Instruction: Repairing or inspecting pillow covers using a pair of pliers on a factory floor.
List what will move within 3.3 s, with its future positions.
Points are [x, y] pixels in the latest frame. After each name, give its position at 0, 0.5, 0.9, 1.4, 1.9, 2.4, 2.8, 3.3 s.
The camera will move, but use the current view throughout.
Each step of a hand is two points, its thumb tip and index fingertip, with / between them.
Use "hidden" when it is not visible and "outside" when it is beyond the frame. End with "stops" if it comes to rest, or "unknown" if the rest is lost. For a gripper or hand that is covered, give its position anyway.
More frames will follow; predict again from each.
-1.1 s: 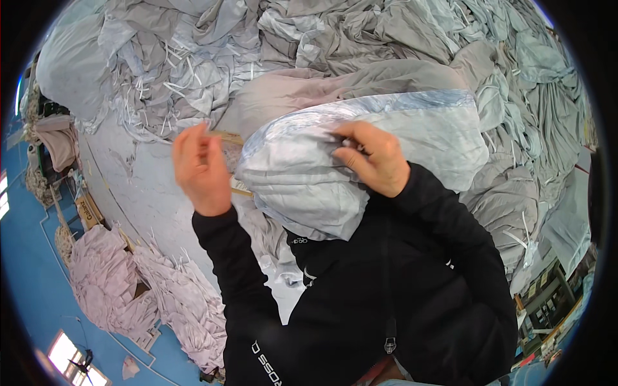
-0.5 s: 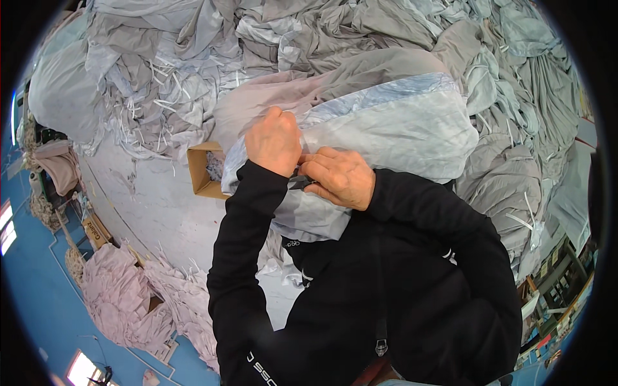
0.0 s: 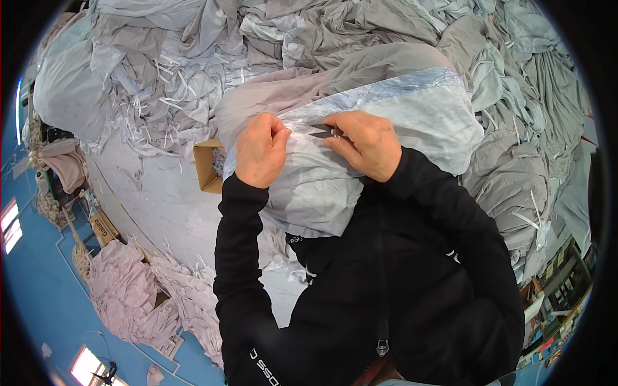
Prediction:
light blue-grey pillow cover: [343, 145] [341, 147] [343, 147] [344, 145] [349, 143] [350, 140] [351, 147] [360, 148]
small black thread snips: [326, 130] [331, 117] [321, 128] [302, 134] [294, 137] [327, 115] [419, 59] [413, 82]
left hand: [286, 132]/[278, 132] [296, 129]/[288, 127] [286, 134]/[278, 135] [281, 138]/[276, 141] [281, 137]/[278, 140] [227, 142]/[224, 146] [243, 140]/[223, 120] [280, 144]/[280, 137]
right hand: [331, 143]/[331, 124] [334, 127]/[337, 110] [327, 138]/[328, 121] [314, 145]/[309, 127] [310, 143]/[305, 129] [335, 123]/[334, 106] [409, 71]/[408, 48] [424, 93]/[418, 77]

